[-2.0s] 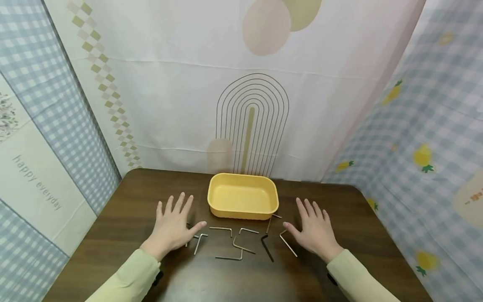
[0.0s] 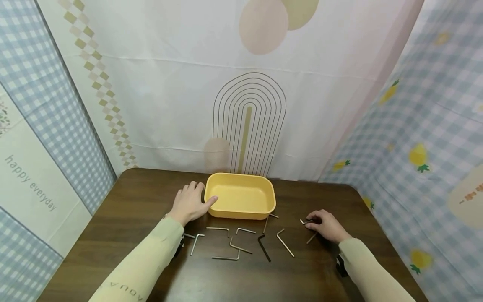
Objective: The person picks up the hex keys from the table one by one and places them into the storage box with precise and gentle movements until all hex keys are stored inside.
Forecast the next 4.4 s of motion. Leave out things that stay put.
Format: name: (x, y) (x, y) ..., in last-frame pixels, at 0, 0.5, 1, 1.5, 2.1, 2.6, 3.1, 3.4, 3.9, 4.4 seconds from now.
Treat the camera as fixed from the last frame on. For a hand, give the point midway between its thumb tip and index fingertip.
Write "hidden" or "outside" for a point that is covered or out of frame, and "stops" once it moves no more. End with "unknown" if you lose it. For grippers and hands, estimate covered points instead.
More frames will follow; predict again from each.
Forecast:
small silver hex key: (306, 222) (305, 221) (304, 221) (305, 222) (305, 221) (293, 206) (251, 198) (245, 202) (243, 206) (242, 208)
right hand: (308, 222) (308, 222) (308, 222) (309, 222) (308, 222) (295, 208) (256, 199) (248, 202) (247, 203) (256, 195)

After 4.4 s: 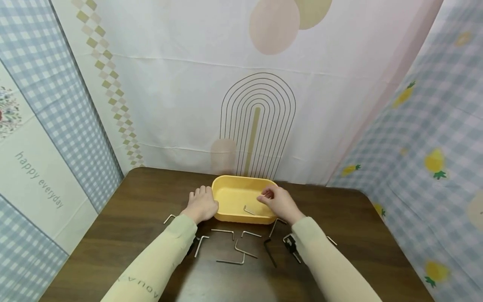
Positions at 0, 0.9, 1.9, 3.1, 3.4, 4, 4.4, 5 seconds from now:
thin brass hex key: (273, 227) (273, 227) (275, 229) (292, 218) (288, 211) (266, 195) (260, 198) (256, 201)
right hand: (262, 197) (278, 223) (282, 229) (298, 220) (294, 214) (271, 198) (266, 201) (262, 204)

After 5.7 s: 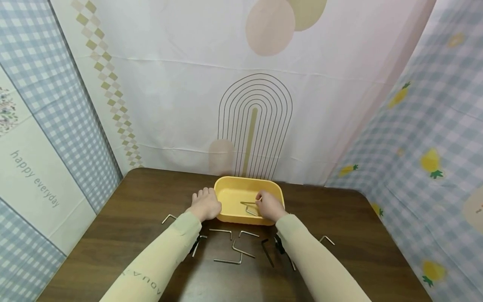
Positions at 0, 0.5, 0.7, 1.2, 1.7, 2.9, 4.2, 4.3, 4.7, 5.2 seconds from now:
gold hex key: (322, 239) (322, 239) (322, 239) (322, 239) (322, 239) (317, 235) (304, 200) (297, 197) (266, 192) (251, 202)
right hand: (258, 202) (267, 193) (283, 198) (319, 225) (320, 238) (321, 240) (309, 205) (301, 201) (271, 196) (258, 204)

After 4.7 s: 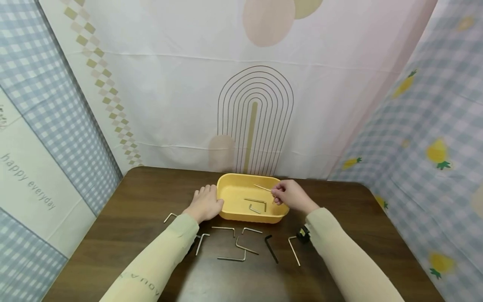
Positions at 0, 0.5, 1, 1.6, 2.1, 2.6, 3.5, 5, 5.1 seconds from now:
gold hex key: (268, 190) (253, 200) stops
gold hex key: (294, 250) (294, 250) (294, 250) (294, 250) (294, 250) (294, 250) (296, 251) (295, 241) (295, 237)
right hand: (274, 193) (260, 201) (261, 202) (269, 194) (296, 225) (291, 244) (301, 245) (303, 242) (303, 239)

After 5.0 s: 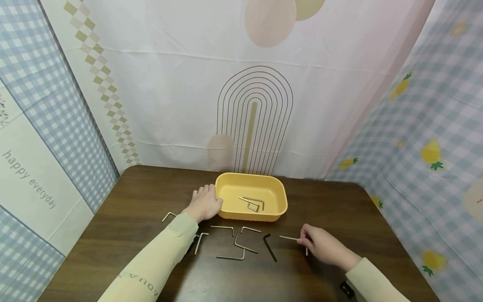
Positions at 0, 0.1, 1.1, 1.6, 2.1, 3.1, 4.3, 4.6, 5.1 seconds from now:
gold hex key: (294, 239) (294, 236) (262, 197) (255, 193) (253, 197) (257, 201) stops
right hand: (302, 240) (302, 237) (270, 201) (261, 195) (261, 201) (260, 190) (270, 246) (270, 249) (275, 250)

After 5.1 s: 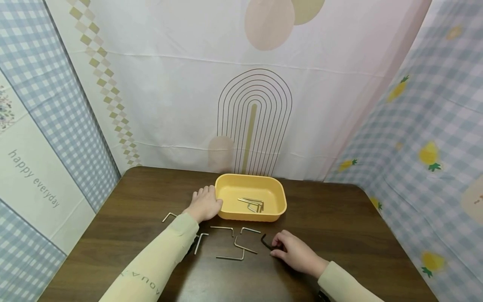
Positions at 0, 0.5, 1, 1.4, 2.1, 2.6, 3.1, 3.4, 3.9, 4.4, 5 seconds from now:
black hex key: (269, 247) (270, 246) (269, 249) (271, 247) (271, 222) (263, 207) (246, 197) (243, 200) (243, 203) stops
right hand: (275, 250) (277, 246) (277, 247) (279, 247) (279, 228) (272, 210) (255, 200) (252, 202) (250, 203) (251, 201) (254, 200)

